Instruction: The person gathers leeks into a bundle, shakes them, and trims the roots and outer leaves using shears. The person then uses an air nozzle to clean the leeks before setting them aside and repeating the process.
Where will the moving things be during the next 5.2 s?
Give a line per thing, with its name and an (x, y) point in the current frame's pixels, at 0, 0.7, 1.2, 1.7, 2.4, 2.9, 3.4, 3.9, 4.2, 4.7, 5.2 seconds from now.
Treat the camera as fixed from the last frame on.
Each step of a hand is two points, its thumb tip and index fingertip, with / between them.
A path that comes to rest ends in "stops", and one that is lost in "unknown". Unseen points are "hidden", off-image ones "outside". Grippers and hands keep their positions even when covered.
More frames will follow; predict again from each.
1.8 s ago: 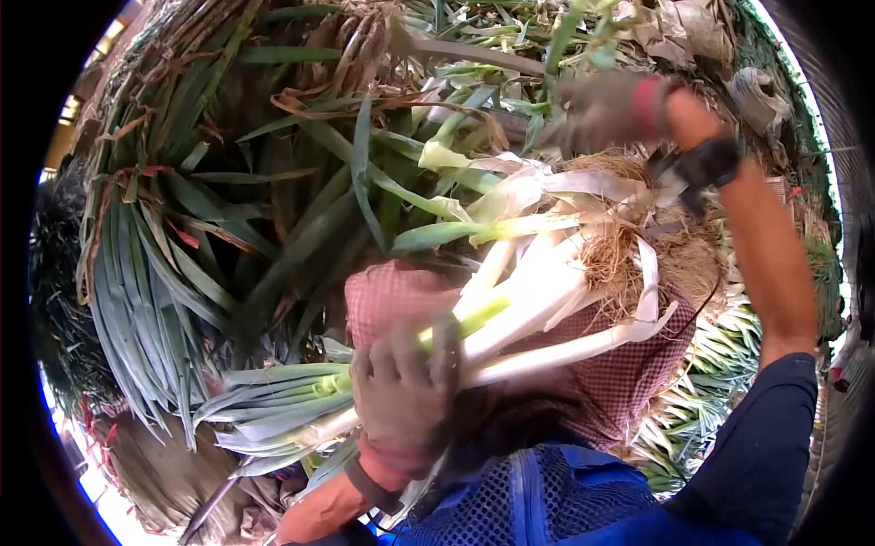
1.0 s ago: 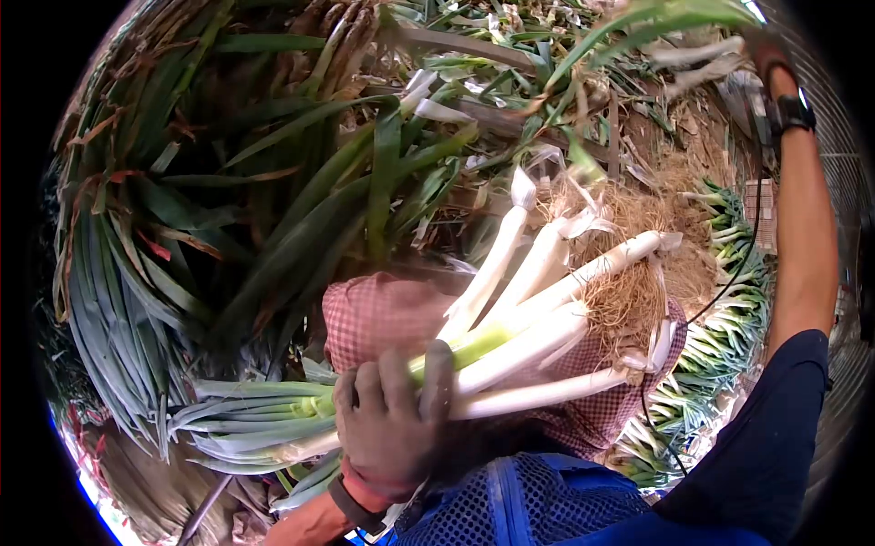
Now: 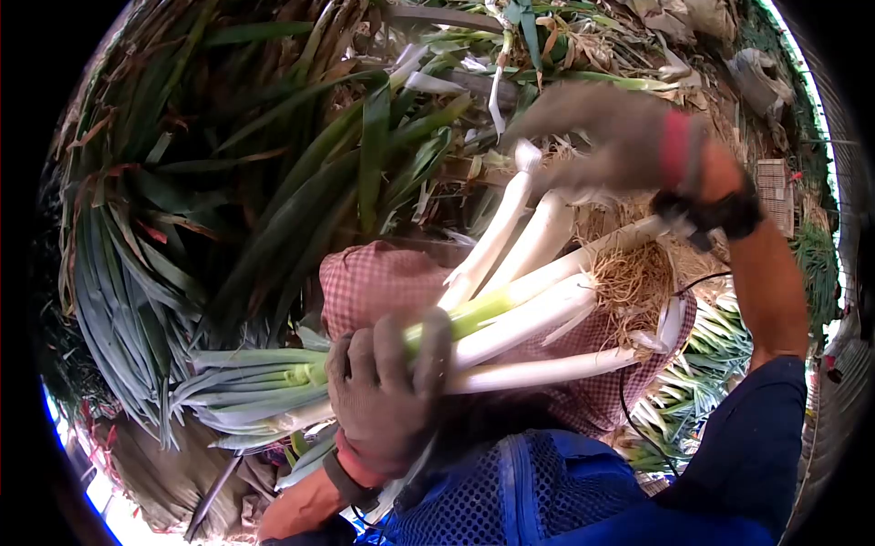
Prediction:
bunch of peeled leeks: (437, 332) (450, 329) (448, 334) (454, 329) (423, 329) (398, 329) (413, 325) (439, 312) (409, 330) (365, 340) (356, 338)
left hand: (421, 354)/(429, 311) (421, 356)/(425, 312) (409, 351)/(414, 311) (411, 350)/(411, 309) (389, 350)/(375, 312) (422, 370)/(344, 313) (408, 337)/(337, 285) (419, 318)/(357, 253) (440, 398)/(346, 295) (414, 381)/(335, 286) (400, 387)/(321, 291)
right hand: (544, 154)/(521, 126) (600, 186)/(606, 151) (600, 177)/(611, 162) (654, 124)/(654, 118) (662, 229)/(654, 205) (732, 165)/(736, 144) (478, 296)/(454, 254) (475, 338)/(433, 286) (397, 349)/(435, 245) (502, 219)/(520, 179) (678, 78)/(690, 59)

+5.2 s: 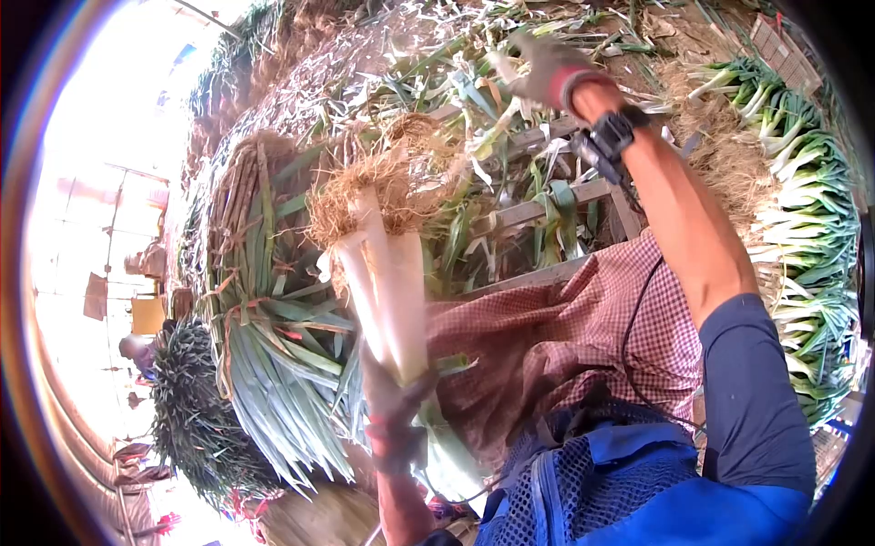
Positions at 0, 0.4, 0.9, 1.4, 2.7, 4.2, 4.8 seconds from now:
bunch of peeled leeks: (401, 341) (400, 341) (402, 348) (408, 343) (447, 354) (447, 365) (458, 358)
left hand: (432, 366)/(379, 322) (427, 364)/(385, 317) (419, 368)/(400, 320) (429, 366)/(390, 320) (507, 401)/(506, 394) (400, 462)/(398, 461) (342, 476)/(347, 475)
right hand: (508, 78)/(513, 51) (477, 347)/(473, 333) (482, 292)/(483, 287) outside (512, 294)/(479, 257) (523, 285)/(483, 258) (544, 282)/(499, 254)

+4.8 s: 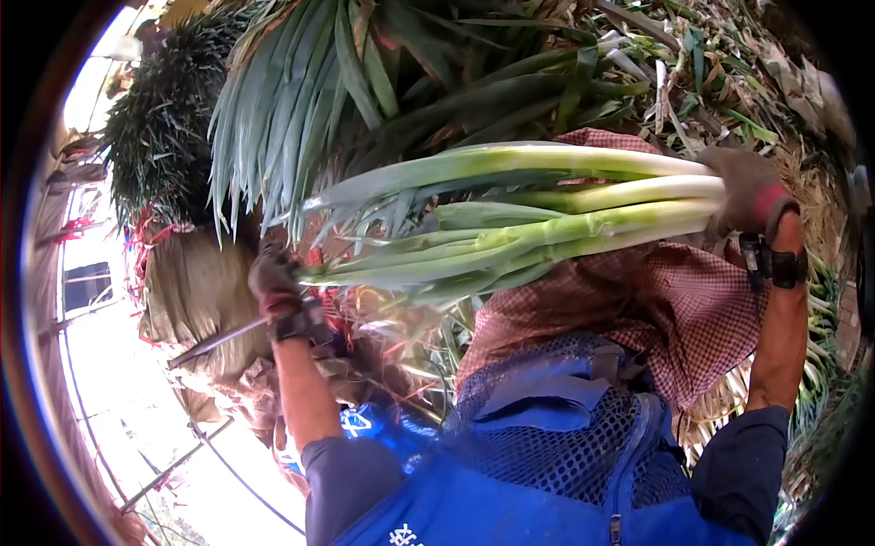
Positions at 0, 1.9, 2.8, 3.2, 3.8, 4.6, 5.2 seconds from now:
bunch of peeled leeks: (567, 205) (621, 220) (814, 308) (792, 476) hidden hidden hidden
left hand: (287, 239)/(291, 241) (670, 265)/(679, 246) (744, 273)/(742, 234) (763, 521)/(779, 508) (796, 315)/(792, 301) (646, 245)/(645, 246) (657, 163)/(651, 149)
right hand: (718, 225)/(703, 170) (716, 282)/(719, 220) (816, 307)/(823, 294) (755, 486)/(766, 502) (661, 442)/(655, 444) (661, 354)/(655, 356) (673, 271)/(675, 273)

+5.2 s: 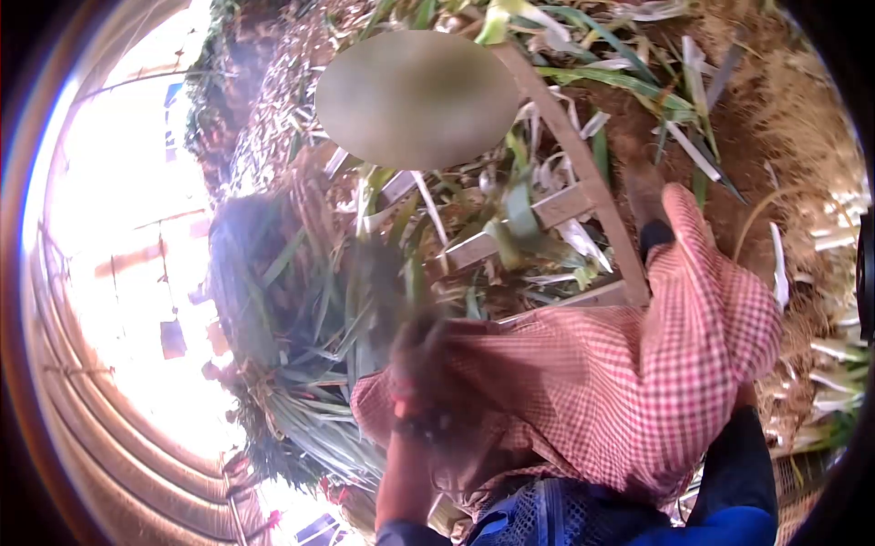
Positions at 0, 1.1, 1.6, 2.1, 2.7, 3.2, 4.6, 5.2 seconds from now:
black air nozzle gun: hidden (330, 199) (493, 86) (523, 98) (512, 106) (385, 423) (409, 431) (387, 366)
handful of long green leaves: hidden (394, 257) (277, 141) hidden hidden hidden hidden hidden
handful of leaf scraps: hidden (514, 242) (514, 242) (531, 197) (208, 106) hidden hidden hidden
left hand: (446, 322)/(437, 306) (415, 287)/(407, 276) (242, 160)/(249, 144) (537, 198)/(517, 193) (193, 194)/(212, 160) (374, 410)/(381, 389) (471, 444)/(453, 432) (372, 347)/(367, 340)
right hand: (665, 236)/(672, 229) (377, 263)/(405, 254) (549, 156)/(532, 162) (564, 138)/(573, 169) (521, 167)/(549, 182) (448, 471)/(432, 435) (426, 460)/(414, 410) (404, 389)/(390, 345)

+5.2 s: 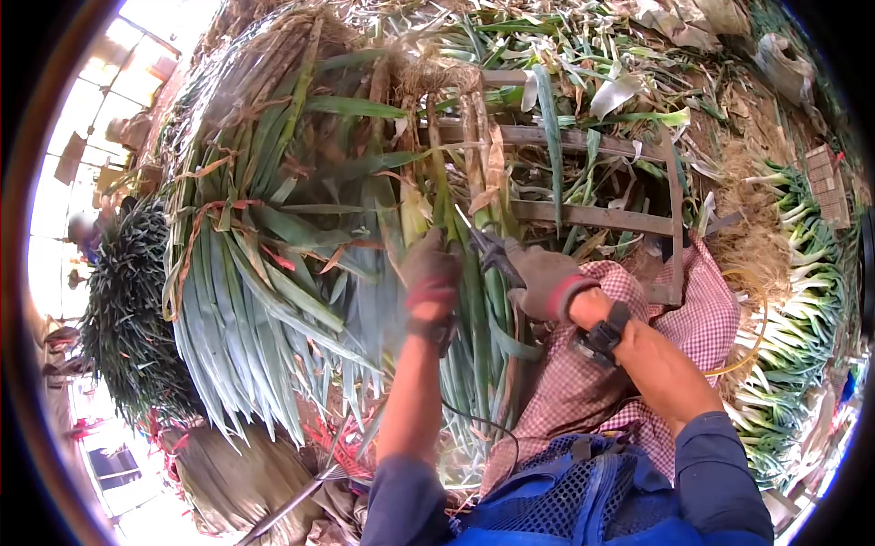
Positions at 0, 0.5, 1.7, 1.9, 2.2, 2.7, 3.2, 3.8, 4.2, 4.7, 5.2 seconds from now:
black air nozzle gun: (498, 259) (457, 160) (572, 295) (557, 262) (523, 199) (555, 249) (615, 244) (556, 272) (520, 175) (550, 237) (551, 287)
slender leek: (448, 225) (438, 188) (497, 253) (497, 249) (497, 239) (499, 240) (591, 255) (580, 257) stops
long leek: hidden hidden hidden hidden hidden hidden (501, 244) (486, 241) (492, 238) (487, 248) (486, 254)
left hand: (454, 238)/(443, 230) (458, 221)/(432, 195) (483, 239)/(479, 231) (480, 237)/(476, 232) (476, 235)/(451, 220) (516, 242)/(490, 233) (591, 247)/(577, 230) (489, 238)/(480, 237) (507, 241)/(488, 240) (497, 248)/(486, 242) (499, 257)/(474, 252)
right hand: (515, 289)/(514, 240) (479, 178)/(476, 158) (597, 334)/(590, 276) (579, 296)/(572, 242) (545, 225)/(542, 196) (580, 288)/(574, 231) (629, 280)/(632, 219) (579, 310)/(568, 245) (534, 204)/(530, 155) (567, 273)/(558, 214) (572, 326)/(563, 256)

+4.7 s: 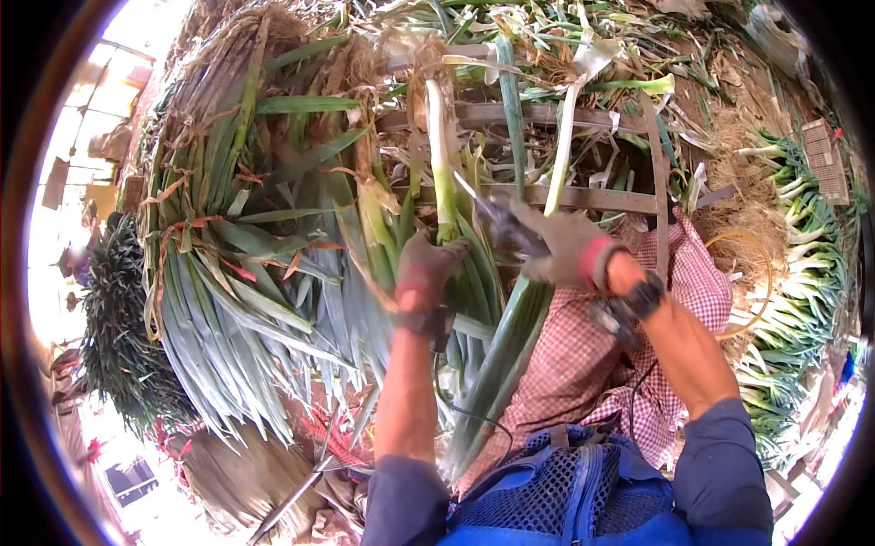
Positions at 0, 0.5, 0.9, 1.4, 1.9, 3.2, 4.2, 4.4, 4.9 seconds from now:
black air nozzle gun: (507, 228) (509, 284) (479, 164) (551, 263) (561, 261) (478, 148) (575, 278) (569, 280) (535, 247)
long leek: (448, 239) (446, 247) (451, 243) (440, 243) (567, 268) (565, 258) stops
thick leafy leek: (479, 243) (479, 243) (479, 243) (479, 243) (479, 243) (461, 213) (440, 146) (442, 167) (528, 258)
left hand: (459, 238)/(449, 232) (460, 249)/(435, 244) (462, 256)/(442, 250) (458, 254)/(445, 247) (553, 268)/(546, 252) (485, 228)/(459, 218) (453, 162)/(454, 140) (451, 176)/(449, 162) (520, 262)/(513, 239)
right hand: (527, 268)/(517, 201) (532, 326)/(522, 249) (495, 201)/(495, 144) (572, 314)/(563, 238) (582, 303)/(579, 224) (500, 168)/(493, 137) (592, 330)/(586, 254) (595, 335)/(585, 257) (552, 301)/(554, 219)

